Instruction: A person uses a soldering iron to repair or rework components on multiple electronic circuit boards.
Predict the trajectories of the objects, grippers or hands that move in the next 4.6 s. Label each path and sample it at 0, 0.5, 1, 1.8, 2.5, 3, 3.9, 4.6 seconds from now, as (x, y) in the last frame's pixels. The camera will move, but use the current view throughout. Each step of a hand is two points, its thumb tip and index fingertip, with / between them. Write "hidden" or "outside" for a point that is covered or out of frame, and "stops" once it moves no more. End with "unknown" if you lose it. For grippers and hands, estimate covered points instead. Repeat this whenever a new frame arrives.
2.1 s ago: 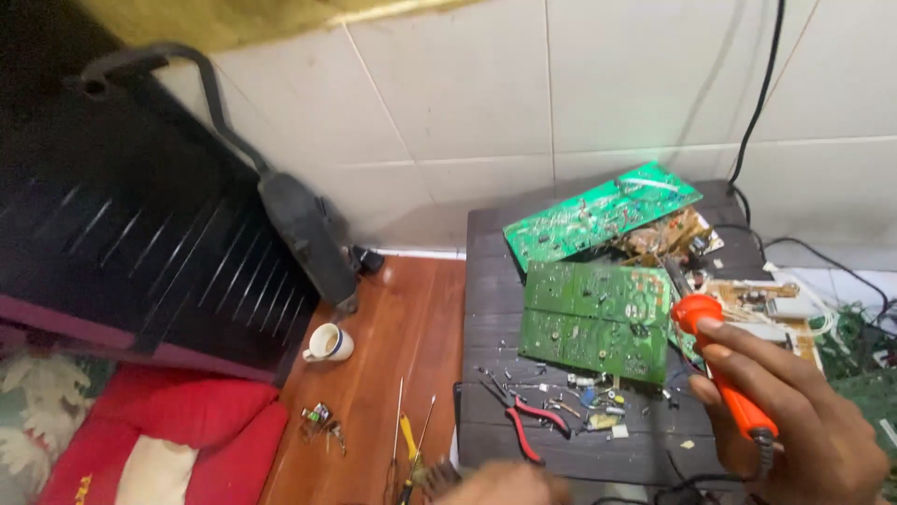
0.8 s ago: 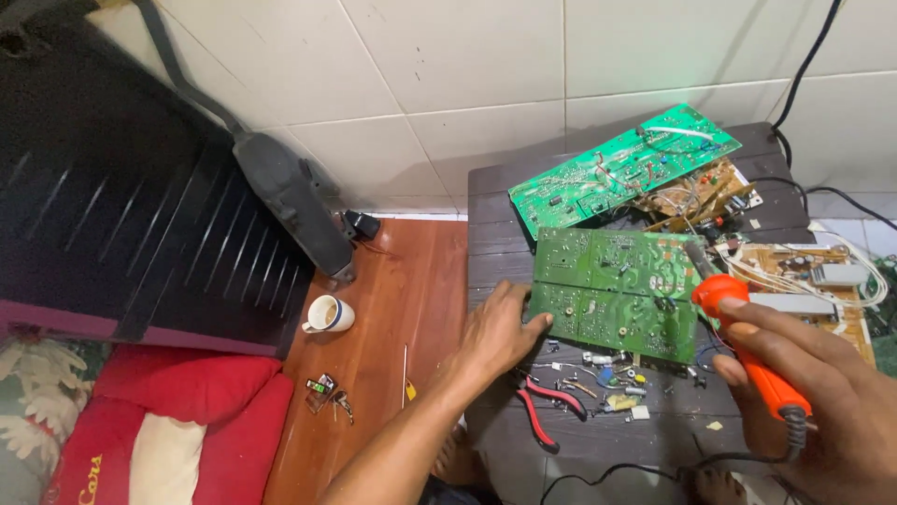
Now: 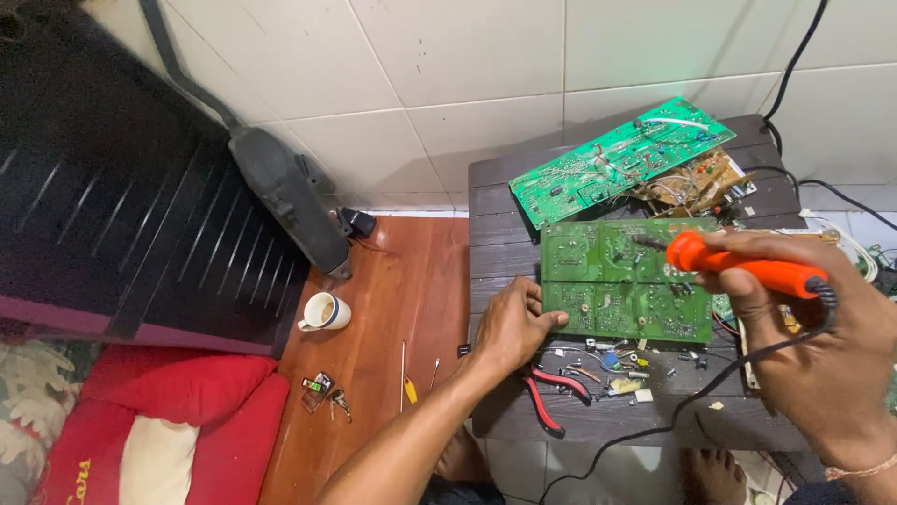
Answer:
orange soldering iron: (729, 261) (765, 259) (737, 253) (736, 229) (733, 239) (728, 240) (738, 236) (755, 235)
olive green circuit board: (626, 281) (622, 272) (625, 271) (614, 263) (624, 271) stops
left hand: (560, 318)/(539, 306) (560, 318)/(534, 305) (562, 279)/(542, 260) (589, 267)/(578, 231) (590, 346)/(581, 344) (594, 354)/(591, 349) (585, 299)/(584, 306) (607, 337)/(673, 318)
right hand: (723, 273)/(741, 244) (765, 270)/(785, 237) (729, 259)/(744, 234) (734, 234)/(755, 209) (728, 246)/(747, 224) (722, 245)/(742, 223) (734, 240)/(757, 214) (749, 270)/(754, 225)

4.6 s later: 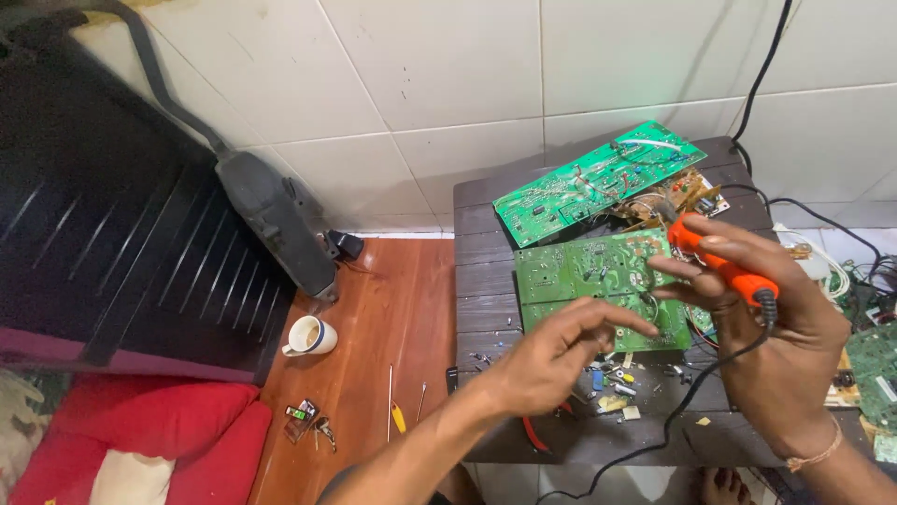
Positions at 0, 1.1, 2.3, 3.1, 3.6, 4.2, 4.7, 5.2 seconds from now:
orange soldering iron: (711, 255) (712, 260) (718, 263) (726, 234) (699, 241) stops
short piece of solder wire: hidden hidden (616, 312) (548, 273) (554, 265) stops
left hand: (583, 354)/(643, 335) (620, 339)/(634, 343) (599, 314)/(608, 319) (536, 280)/(530, 280) (540, 273)/(539, 272) stops
right hand: (707, 288)/(710, 247) (686, 321)/(668, 274) (683, 315)/(671, 269) (781, 225)/(761, 206) (753, 223)/(734, 216) stops

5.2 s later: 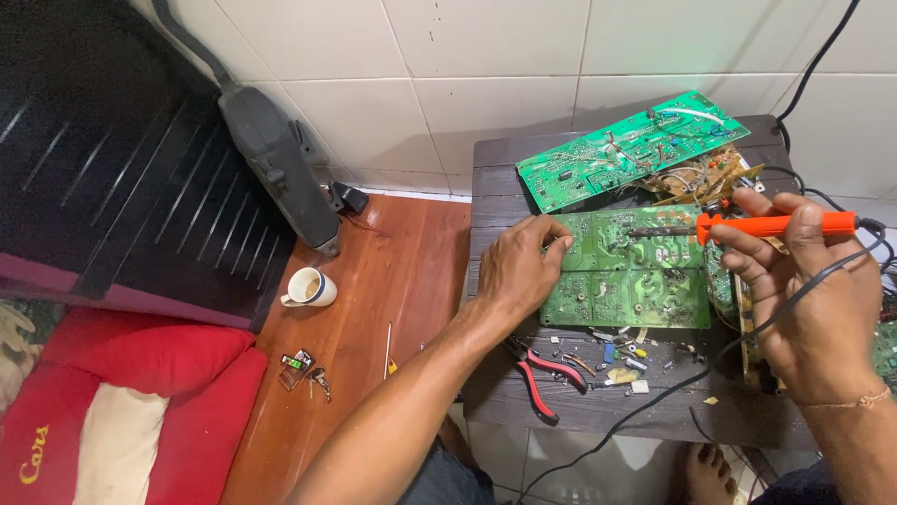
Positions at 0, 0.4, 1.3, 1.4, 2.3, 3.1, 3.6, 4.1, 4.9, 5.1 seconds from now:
orange soldering iron: (746, 226) (740, 226) (738, 227) (736, 227) (737, 226) (744, 226) (741, 228) (742, 226) (730, 232) (724, 232)
short piece of solder wire: (580, 236) (579, 235) (579, 235) (579, 235) (591, 237) (593, 238) (594, 239) (600, 238) stops
left hand: (563, 243)/(560, 243) (563, 242)/(560, 244) (563, 242)/(559, 243) (564, 242)/(562, 241) (576, 244)/(571, 245) (576, 245)/(573, 244) (578, 245)/(576, 246) (586, 243)/(582, 246) stops
right hand: (812, 209)/(786, 203) (810, 207)/(783, 203) (803, 210)/(778, 204) (806, 209)/(779, 206) (806, 210)/(775, 203) (810, 208)/(781, 203) (807, 210)/(780, 204) (808, 211)/(780, 204) (785, 215)/(760, 207) (770, 218)/(750, 207)

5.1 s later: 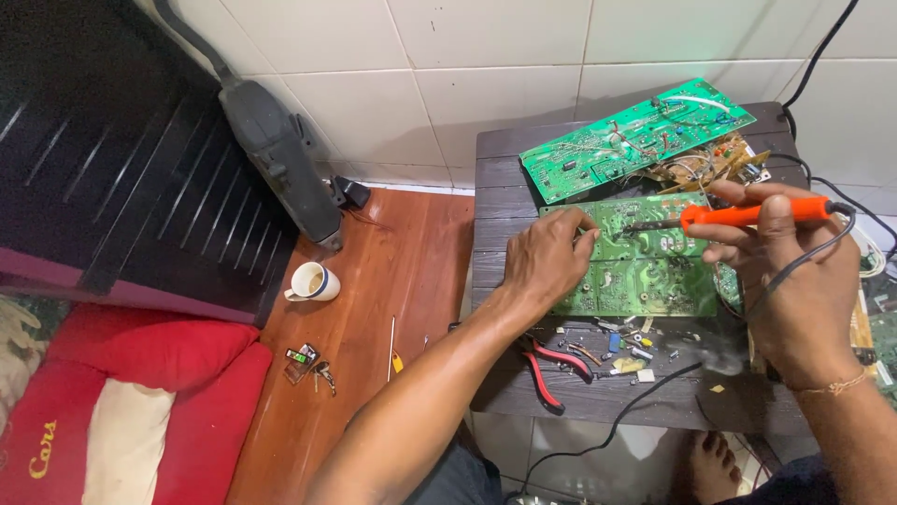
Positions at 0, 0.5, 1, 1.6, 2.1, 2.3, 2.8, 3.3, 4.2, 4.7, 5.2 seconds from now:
orange soldering iron: (729, 216) (713, 222) (711, 224) (705, 224) (707, 222) (705, 224) (705, 224) (704, 226) (701, 227) (702, 227) (710, 223)
right hand: (775, 201)/(755, 190) (742, 217)/(735, 200) (741, 220)/(733, 204) (731, 222)/(726, 204) (734, 218)/(723, 201) (730, 222)/(723, 204) (733, 222)/(728, 204) (725, 223)/(719, 206) (720, 226)/(714, 209) (720, 225)/(716, 209) (732, 218)/(726, 203)

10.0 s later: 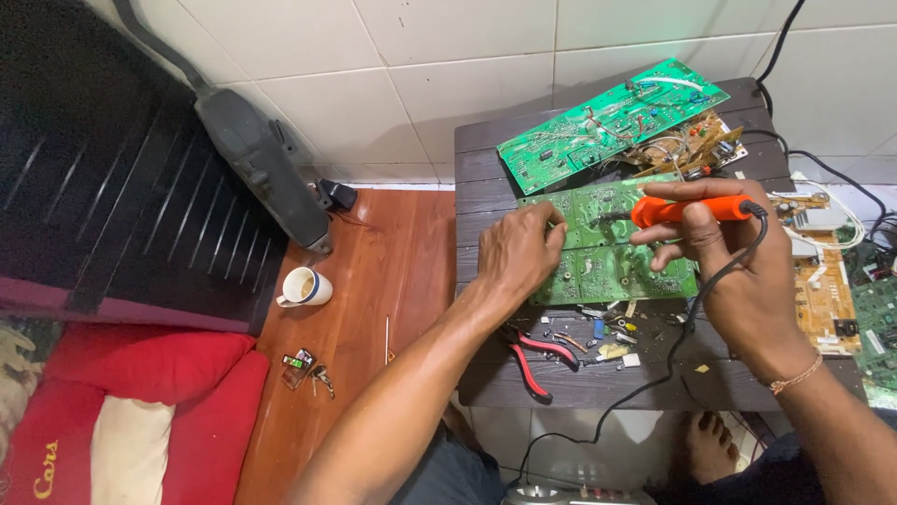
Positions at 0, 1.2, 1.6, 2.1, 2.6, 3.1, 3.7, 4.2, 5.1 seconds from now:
orange soldering iron: (673, 210) (672, 211) (670, 210) (693, 203) (740, 187) (744, 186) (741, 188) (757, 186) (761, 177)
left hand: (557, 229)/(554, 228) (554, 231)/(554, 230) (554, 230)/(553, 230) (554, 221)/(557, 209) (554, 216)/(553, 196) (572, 227)/(584, 205) (575, 226)/(581, 211) (533, 217)/(541, 210) (550, 276)/(561, 253)
right hand: (690, 208)/(682, 189) (687, 207)/(675, 190) (683, 211)/(674, 190) (715, 198)/(704, 180) (749, 194)/(761, 168) (750, 191)/(761, 168) (748, 194)/(759, 171) (762, 194)/(781, 166) (773, 185)/(772, 167)

